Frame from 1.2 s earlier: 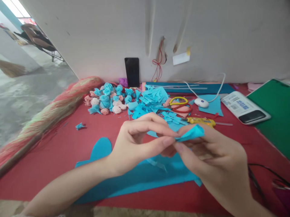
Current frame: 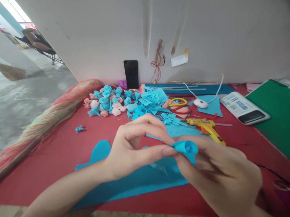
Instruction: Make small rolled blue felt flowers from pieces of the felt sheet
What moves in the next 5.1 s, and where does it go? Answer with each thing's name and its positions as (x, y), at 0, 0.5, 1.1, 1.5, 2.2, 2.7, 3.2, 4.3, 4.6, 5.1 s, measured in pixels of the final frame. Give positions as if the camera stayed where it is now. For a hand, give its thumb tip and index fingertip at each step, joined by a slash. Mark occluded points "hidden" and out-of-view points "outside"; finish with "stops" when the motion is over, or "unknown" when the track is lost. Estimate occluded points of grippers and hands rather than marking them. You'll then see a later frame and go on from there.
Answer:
rolled blue felt flower on a wire stem: (186, 149) (187, 152) (188, 153) (189, 161) (187, 165) (188, 152) (187, 144) (192, 127) (189, 125) (192, 124)
left hand: (177, 152)/(180, 150) (176, 153)/(178, 152) (177, 152)/(178, 151) (185, 163)/(172, 155) (180, 161)/(172, 155) (181, 161)/(179, 156) (179, 157)/(181, 150) (180, 153)/(188, 136) (180, 152)/(187, 136) (171, 142)/(184, 132)
right hand: (175, 147)/(171, 147) (176, 150)/(173, 152) (179, 147)/(172, 146) (188, 153)/(193, 148) (180, 167)/(178, 159) (176, 154)/(193, 149) (176, 144)/(188, 148) (184, 129)/(186, 138) (182, 126)/(182, 132) (185, 126)/(184, 131)

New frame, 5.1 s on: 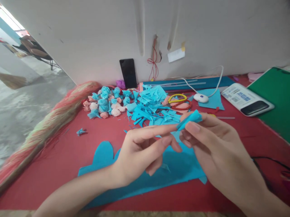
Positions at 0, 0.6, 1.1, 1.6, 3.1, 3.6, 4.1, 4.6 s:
rolled blue felt flower on a wire stem: (190, 120) (189, 121) (188, 121) (188, 122) (192, 133) hidden (199, 180) (178, 115)
left hand: (169, 140)/(182, 129) (173, 143)/(181, 127) (170, 139)/(178, 126) (168, 138)/(177, 128) (167, 140)/(174, 160) unknown
right hand: (182, 122)/(182, 128) (184, 122)/(188, 134) (182, 121)/(186, 132) (180, 122)/(184, 132) (176, 137)/(187, 138) unknown

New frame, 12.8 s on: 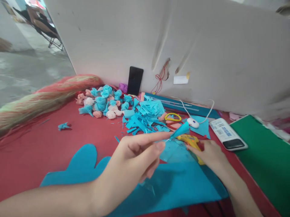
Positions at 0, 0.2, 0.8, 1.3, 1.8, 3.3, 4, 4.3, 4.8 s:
rolled blue felt flower on a wire stem: (181, 130) (189, 139) (196, 146) (202, 149) (206, 152) (203, 150) (224, 171) (236, 185) (245, 199)
yellow hot glue gun: (192, 143) (181, 137) stops
left hand: (164, 141)/(174, 131) (169, 149)/(180, 139) (172, 160)/(189, 151) (173, 167)/(197, 154) (167, 166)/(195, 154) (176, 166)/(191, 152) (192, 185)/(213, 176) (196, 188)/(223, 186) (200, 202)/(228, 201)
right hand: (188, 139)/(196, 139) (190, 148)/(188, 147) (176, 158)/(176, 164) (179, 159)/(176, 166) (176, 157)/(178, 172) (184, 154)/(189, 153) (201, 172)/(198, 172) (209, 192)/(205, 192) unknown

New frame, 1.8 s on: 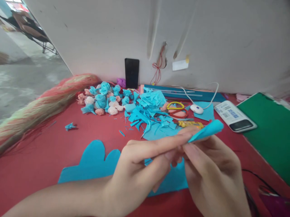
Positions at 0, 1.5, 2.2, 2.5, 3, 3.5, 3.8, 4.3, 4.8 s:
rolled blue felt flower on a wire stem: (207, 131) (204, 130) (225, 146) hidden hidden (246, 171) (228, 149) (219, 137) (215, 130)
left hand: (169, 150)/(195, 134) (178, 148)/(192, 134) (193, 163)/(214, 152) (197, 166)/(225, 161) (202, 178)/(231, 174) (199, 175)/(222, 175) (191, 161)/(220, 157) (176, 157)/(201, 140) (176, 140)/(188, 125)
right hand: (177, 140)/(179, 154) (186, 137)/(189, 134) (202, 150)/(199, 151) unknown

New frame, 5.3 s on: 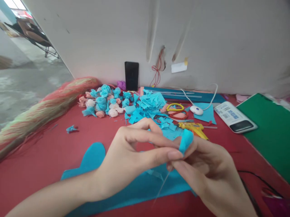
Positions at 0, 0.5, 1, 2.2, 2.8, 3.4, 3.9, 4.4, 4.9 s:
rolled blue felt flower on a wire stem: (186, 141) (182, 139) (190, 156) (177, 148) (168, 147) (174, 154) (181, 163) (176, 158) (190, 125)
left hand: (184, 154)/(187, 159) (179, 152)/(185, 153) (181, 153)/(182, 150) (181, 155)/(178, 144) (167, 144)/(177, 145) (174, 150)/(180, 149) (176, 154)/(179, 154) (193, 186)/(185, 148) (144, 139)/(146, 143)
right hand: (168, 157)/(178, 167) (173, 154)/(178, 166) (177, 149)/(174, 155) (167, 144)/(162, 146) (166, 144)/(166, 147) (168, 146)/(162, 150) (169, 145)/(161, 151) (168, 144)/(161, 144) (177, 131)/(175, 131)

